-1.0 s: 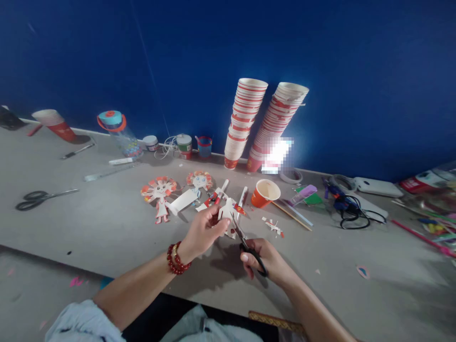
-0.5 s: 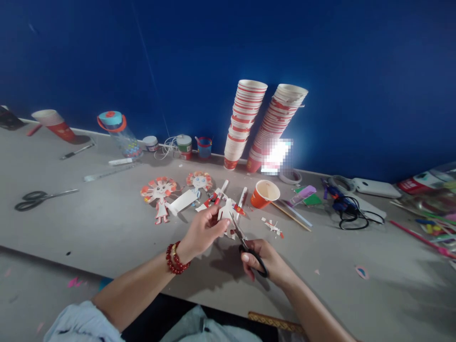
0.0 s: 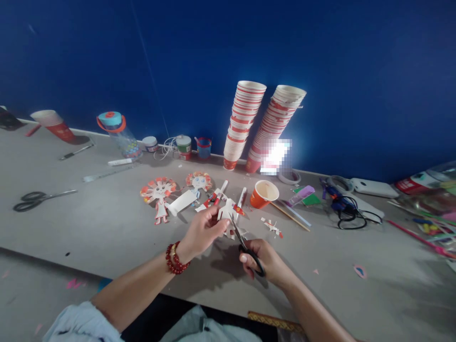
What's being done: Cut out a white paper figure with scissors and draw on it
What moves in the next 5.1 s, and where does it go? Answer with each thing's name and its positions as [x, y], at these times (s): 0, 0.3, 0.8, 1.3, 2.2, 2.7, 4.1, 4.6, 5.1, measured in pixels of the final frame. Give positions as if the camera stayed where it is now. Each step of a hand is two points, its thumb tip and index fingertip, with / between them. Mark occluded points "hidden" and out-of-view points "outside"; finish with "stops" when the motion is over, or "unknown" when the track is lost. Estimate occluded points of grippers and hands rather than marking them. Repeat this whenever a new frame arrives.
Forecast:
black-handled scissors: [244, 246] [245, 248] [251, 249] [259, 223] [248, 232] [250, 240] stops
white paper doll cutout: [228, 213] [226, 211] [228, 208] [236, 219] [229, 227] [226, 232] [225, 242] stops
left hand: [230, 219]/[230, 219] [228, 216]/[228, 219] [225, 213]/[223, 220] [230, 224]/[227, 231] [230, 219]/[230, 221] [229, 221]/[230, 222] [234, 230]/[234, 231] stops
right hand: [239, 256]/[249, 269] [242, 260]/[243, 266] [251, 264]/[250, 269] [241, 227]/[246, 229] [231, 236]/[238, 239] [241, 244]/[243, 254] [241, 257]/[261, 262] stops

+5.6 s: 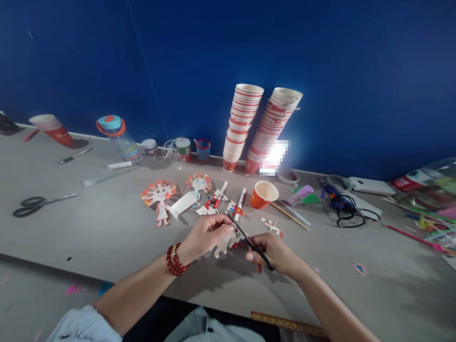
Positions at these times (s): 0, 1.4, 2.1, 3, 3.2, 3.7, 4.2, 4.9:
left hand: [234, 226]/[235, 231] [234, 236]/[232, 199] [235, 235]/[231, 199] [234, 233]/[230, 198] [234, 233]/[230, 198] [235, 232]/[231, 199] [235, 231]/[231, 199] [235, 227]/[234, 205]
right hand: [242, 256]/[257, 261] [249, 260]/[261, 268] [248, 259]/[259, 267] [245, 254]/[258, 269] [244, 253]/[258, 270] [242, 253]/[255, 270] [241, 251]/[252, 269] [242, 249]/[244, 261]

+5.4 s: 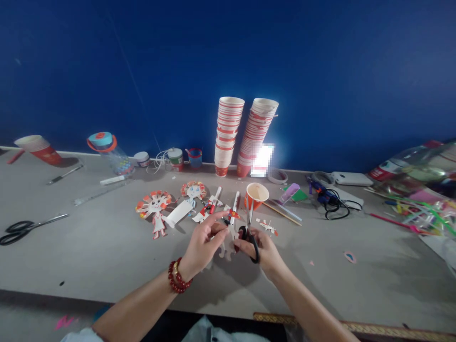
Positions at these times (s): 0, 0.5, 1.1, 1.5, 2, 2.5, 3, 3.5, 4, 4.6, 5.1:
black-handled scissors: [248, 234] [250, 229] [253, 229] [253, 230] [239, 249] stops
white paper doll cutout: [228, 242] [231, 239] [234, 239] [233, 240] [223, 233] stops
left hand: [229, 229]/[229, 214] [230, 230]/[228, 232] [221, 220]/[227, 234] [233, 237]/[228, 239] [223, 227]/[220, 231] stops
right hand: [234, 240]/[238, 241] [236, 234]/[240, 238] [238, 236]/[243, 236] [237, 236]/[241, 238] [230, 251]/[234, 262] [229, 251]/[235, 264] [227, 251]/[235, 264] [228, 251]/[235, 265] [229, 251]/[237, 265] [230, 251]/[239, 266] [230, 253]/[243, 269]

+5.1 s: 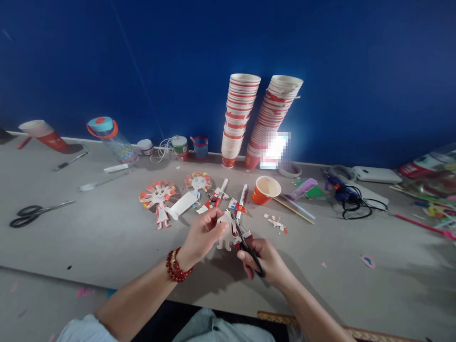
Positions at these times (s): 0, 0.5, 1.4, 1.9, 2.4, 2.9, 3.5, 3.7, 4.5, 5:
white paper doll cutout: [226, 229] [226, 229] [224, 229] [223, 229] [223, 229] [224, 230] [225, 231] [225, 230] [230, 232] [231, 237]
left hand: [229, 221]/[225, 228] [230, 221]/[228, 225] [229, 220]/[227, 225] [230, 220]/[227, 226] [229, 220]/[228, 224] [230, 221]/[228, 226] [230, 222]/[228, 226] [230, 222]/[229, 227] [233, 226]/[229, 231] [234, 229]/[232, 231]
right hand: [236, 251]/[249, 268] [237, 252]/[250, 267] [239, 253]/[252, 269] [239, 253]/[253, 269] [240, 253]/[254, 270] [238, 253]/[253, 270] [240, 254]/[254, 268] [240, 255]/[253, 267] [244, 258]/[248, 269] [244, 260]/[244, 265]

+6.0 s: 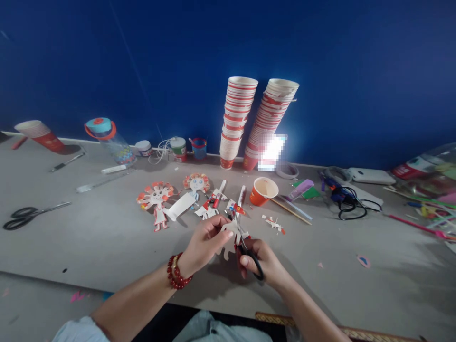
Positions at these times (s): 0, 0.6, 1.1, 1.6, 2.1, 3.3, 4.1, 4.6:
black-handled scissors: [245, 250] [257, 239] [265, 238] [269, 235] [271, 231] [256, 230] [242, 249] [242, 250]
white paper doll cutout: [231, 237] [232, 239] [237, 242] [238, 242] [238, 242] [227, 224] [222, 217] [224, 218]
left hand: [233, 231]/[230, 235] [235, 230]/[234, 235] [239, 235]/[234, 241] [243, 239]/[236, 241] [243, 239]/[236, 241] [233, 227]/[232, 225] [227, 224]/[226, 226] [226, 225]/[227, 226]
right hand: [241, 259]/[243, 264] [252, 243]/[243, 250] [245, 240]/[249, 246] [251, 237]/[251, 244] [253, 231]/[254, 239] [237, 232]/[241, 237] [236, 258]/[235, 264] [236, 259]/[236, 263]

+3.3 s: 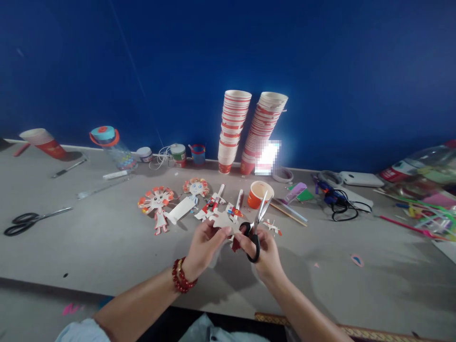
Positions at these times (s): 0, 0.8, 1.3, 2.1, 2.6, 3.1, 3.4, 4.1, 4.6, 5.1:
black-handled scissors: [253, 231] [240, 249] [241, 250] [241, 251] [242, 249] [240, 249] [241, 249] [242, 250] stops
right hand: [236, 232]/[239, 238] [235, 257]/[234, 264] [235, 258]/[235, 263] [236, 261]/[238, 265] [235, 260]/[241, 267] [235, 257]/[243, 267] [235, 258]/[242, 267] [238, 259]/[239, 266] [241, 261]/[237, 266] [241, 261]/[238, 268]

